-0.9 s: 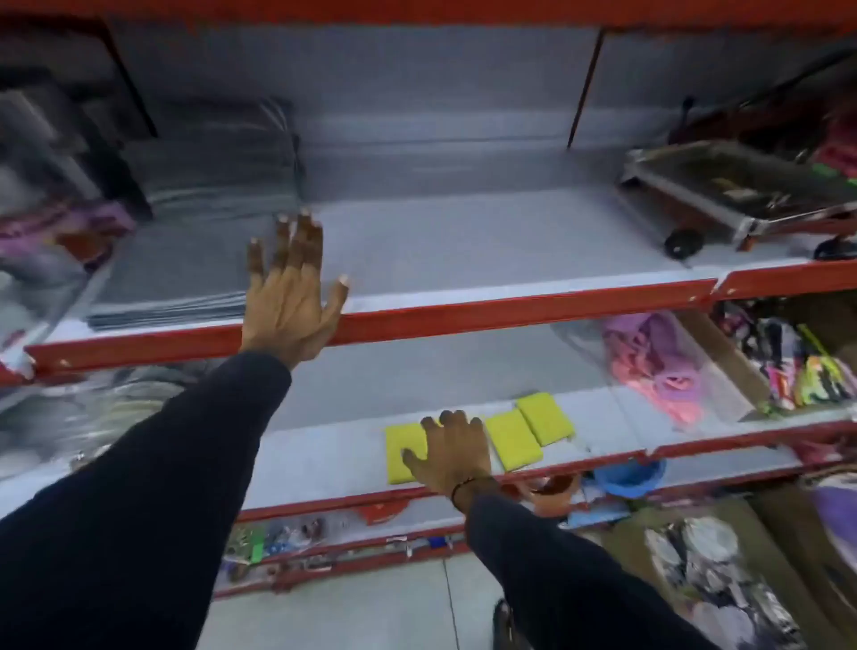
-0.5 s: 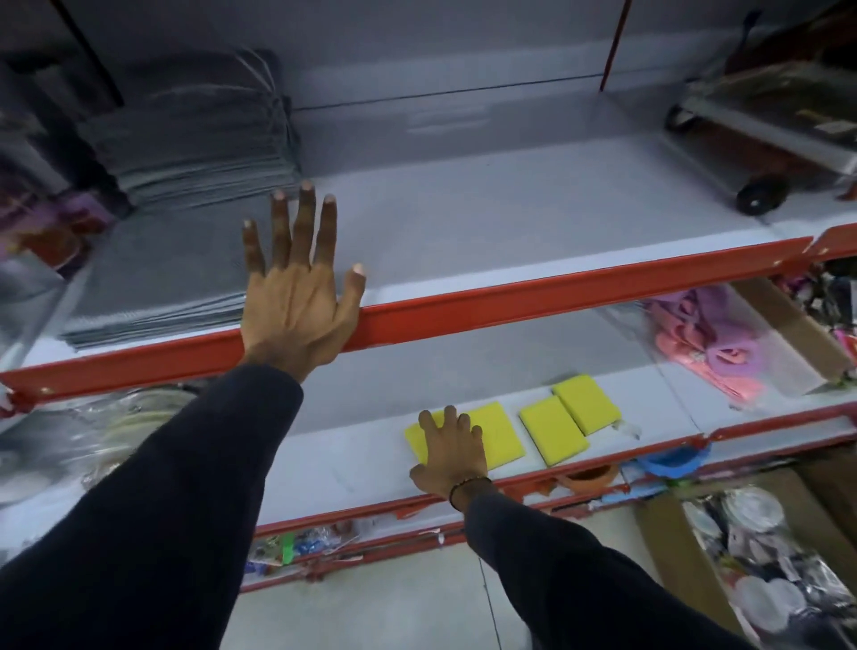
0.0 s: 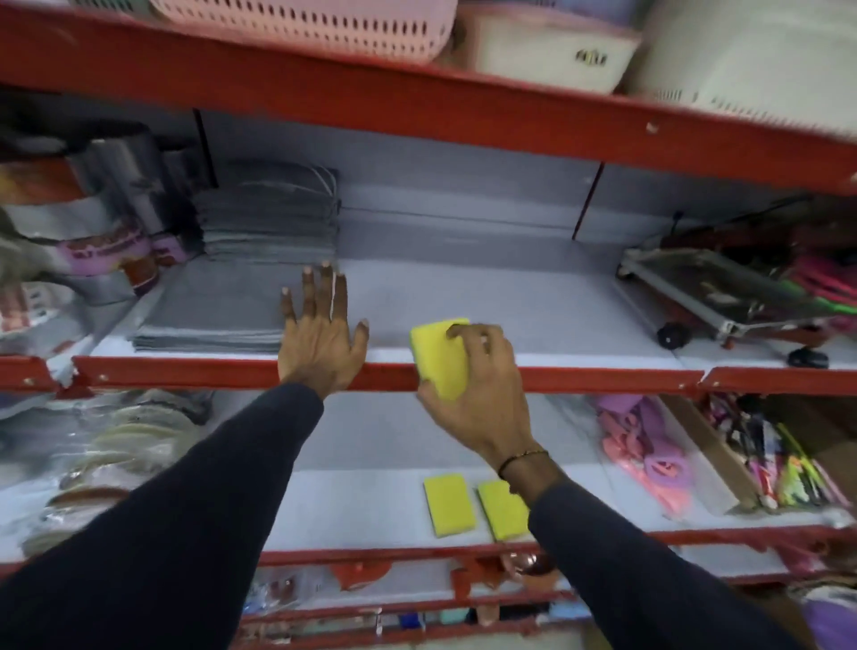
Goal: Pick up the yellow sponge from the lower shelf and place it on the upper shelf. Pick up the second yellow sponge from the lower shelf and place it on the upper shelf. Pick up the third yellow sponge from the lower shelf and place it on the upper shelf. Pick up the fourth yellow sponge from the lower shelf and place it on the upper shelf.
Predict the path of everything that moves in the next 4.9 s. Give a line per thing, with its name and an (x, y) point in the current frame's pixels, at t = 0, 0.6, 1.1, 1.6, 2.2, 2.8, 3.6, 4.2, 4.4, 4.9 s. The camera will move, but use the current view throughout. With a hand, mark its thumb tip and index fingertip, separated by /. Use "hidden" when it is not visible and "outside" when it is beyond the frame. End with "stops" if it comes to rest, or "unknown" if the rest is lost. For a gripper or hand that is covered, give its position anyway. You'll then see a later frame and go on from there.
yellow sponge: (441, 357) (436, 336) stops
yellow sponge: (450, 504) (450, 504) (433, 486) (499, 346) (496, 339) stops
yellow sponge: (503, 511) (503, 511) (503, 511) (503, 511) (503, 511) (443, 488) (547, 335) (557, 342) stops
yellow sponge: (537, 483) (537, 483) (537, 483) (537, 483) (537, 483) (537, 483) (537, 483) (532, 474) (531, 481) (622, 385)
left hand: (361, 324)/(332, 276) (367, 321)/(355, 268) (372, 320)/(357, 269) (371, 323)/(357, 275) (372, 320)/(355, 270) (373, 319)/(359, 269) (370, 321)/(355, 270) (369, 321)/(359, 274) (369, 324)/(361, 279) (372, 323)/(360, 283)
right hand: (427, 383)/(452, 338) (463, 378)/(484, 386) (424, 515)/(430, 474) (485, 370)/(515, 331) (511, 408)/(529, 402) (435, 505)/(444, 482) (539, 333)/(557, 336) (517, 491)/(538, 458) (527, 509)/(532, 472) (617, 412)/(635, 382)

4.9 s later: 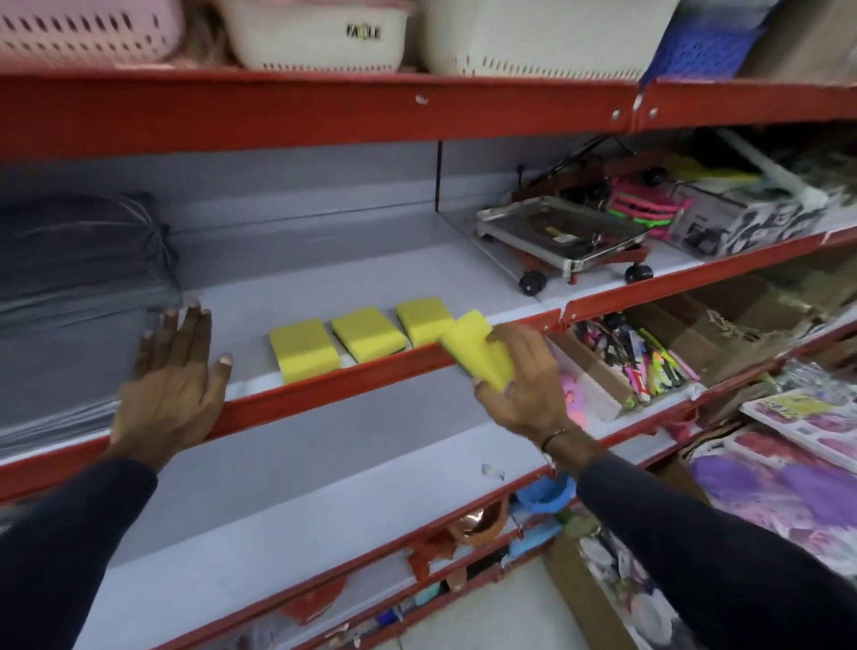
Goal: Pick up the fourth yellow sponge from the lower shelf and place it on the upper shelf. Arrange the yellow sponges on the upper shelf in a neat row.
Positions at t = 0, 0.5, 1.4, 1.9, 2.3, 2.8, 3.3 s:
yellow sponge: (368, 334) (368, 334) (361, 341) (353, 344) stops
yellow sponge: (426, 320) (426, 320) (426, 320) (421, 322) (422, 325) (404, 331) (404, 331)
yellow sponge: (478, 350) (471, 306) (480, 310) (480, 310) (480, 310) (490, 308) (451, 317)
left hand: (221, 358)/(199, 317) (216, 358)/(191, 314) (300, 412)/(305, 363) (306, 412)/(307, 367) (310, 415)/(309, 368) (312, 417)/(309, 376) (317, 419)/(310, 379)
right hand: (484, 375)/(494, 341) (467, 309)/(484, 306) (400, 349)/(361, 341) (431, 330)/(407, 317) (455, 342)/(433, 337) (463, 327)/(438, 301) (473, 343)/(459, 335)

